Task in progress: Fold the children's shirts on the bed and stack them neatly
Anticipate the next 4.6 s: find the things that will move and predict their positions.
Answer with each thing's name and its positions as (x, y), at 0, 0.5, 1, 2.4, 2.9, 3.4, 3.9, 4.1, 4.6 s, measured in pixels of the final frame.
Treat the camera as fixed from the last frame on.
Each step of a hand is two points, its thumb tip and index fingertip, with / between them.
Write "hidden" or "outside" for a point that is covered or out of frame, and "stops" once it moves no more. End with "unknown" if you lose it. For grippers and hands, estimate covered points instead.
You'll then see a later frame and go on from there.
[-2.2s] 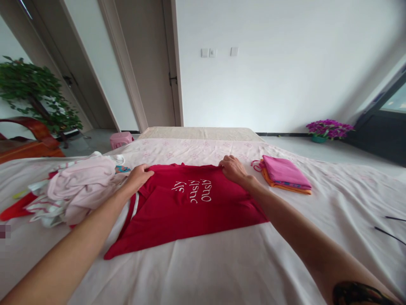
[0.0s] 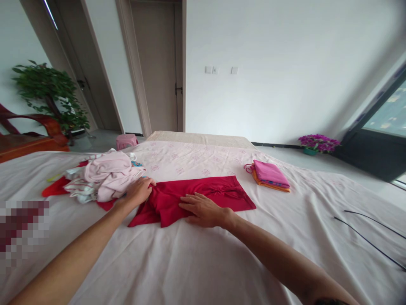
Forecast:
left hand: (150, 187)/(155, 187) (147, 206)/(149, 206) (157, 201)/(146, 212) (156, 199)/(153, 195) (154, 200)/(151, 202) (176, 189)/(170, 181) (168, 194)/(165, 185) (178, 202)/(178, 194) (174, 194)/(174, 194)
right hand: (188, 220)/(179, 204) (191, 218)/(183, 204) (208, 195)/(202, 192) (230, 188)/(224, 187) (240, 190)/(234, 191) (198, 191)/(197, 182) (233, 186)/(230, 180) (237, 189)/(230, 183) (221, 195)/(213, 186)

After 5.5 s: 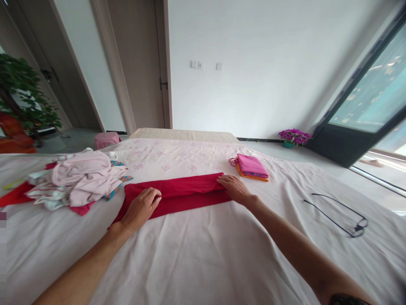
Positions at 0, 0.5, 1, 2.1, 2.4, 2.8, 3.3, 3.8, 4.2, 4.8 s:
left hand: (160, 198)/(160, 199) (139, 192)/(140, 194) (124, 195)/(127, 196) (127, 196)/(128, 198) (127, 196)/(128, 198) (128, 196)/(128, 197) (126, 195)/(128, 197) (123, 195)/(125, 193) (122, 195)/(122, 201) (127, 208)/(125, 208)
right hand: (227, 188)/(216, 182) (208, 181)/(204, 172) (208, 186)/(207, 178) (208, 186)/(207, 178) (209, 186)/(208, 179) (209, 186)/(208, 179) (209, 186)/(208, 179) (207, 185)/(204, 182) (143, 211)/(140, 207) (150, 186)/(148, 192)

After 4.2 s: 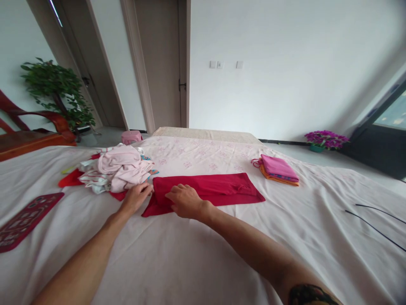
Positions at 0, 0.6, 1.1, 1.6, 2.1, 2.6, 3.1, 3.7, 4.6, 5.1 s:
red children's shirt: (203, 189) (204, 190) (204, 190) (203, 190) (200, 192) (197, 192) (202, 191) (203, 191) (194, 194) (186, 193)
left hand: (153, 187)/(152, 193) (157, 199)/(154, 199) (157, 191)/(156, 191) (158, 183)/(162, 180) (168, 195)/(168, 184) (166, 192)/(169, 186) (191, 193)/(192, 181) (192, 196)/(198, 185) (192, 196)/(195, 197) (198, 199)/(199, 186)
right hand: (173, 204)/(169, 200) (177, 181)/(175, 186) (170, 193)/(166, 191) (164, 205)/(166, 204) (201, 178)/(200, 170) (236, 184)/(233, 180) (233, 185)/(233, 176) (246, 186)/(252, 187) (197, 183)/(199, 180) (197, 188)/(194, 182)

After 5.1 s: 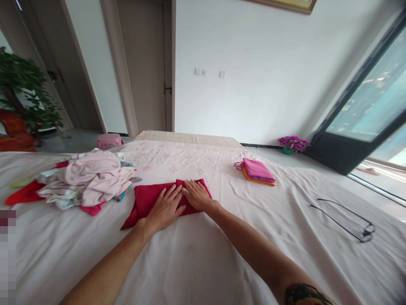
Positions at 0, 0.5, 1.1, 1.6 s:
red children's shirt: (171, 200) (173, 200) (202, 195) (187, 197)
left hand: (184, 206)/(185, 192) (184, 206)/(186, 190) (187, 204)/(190, 200) (172, 183)/(179, 185)
right hand: (183, 194)/(179, 187) (200, 185)/(204, 191) (226, 182)/(224, 179) (190, 180)/(192, 165)

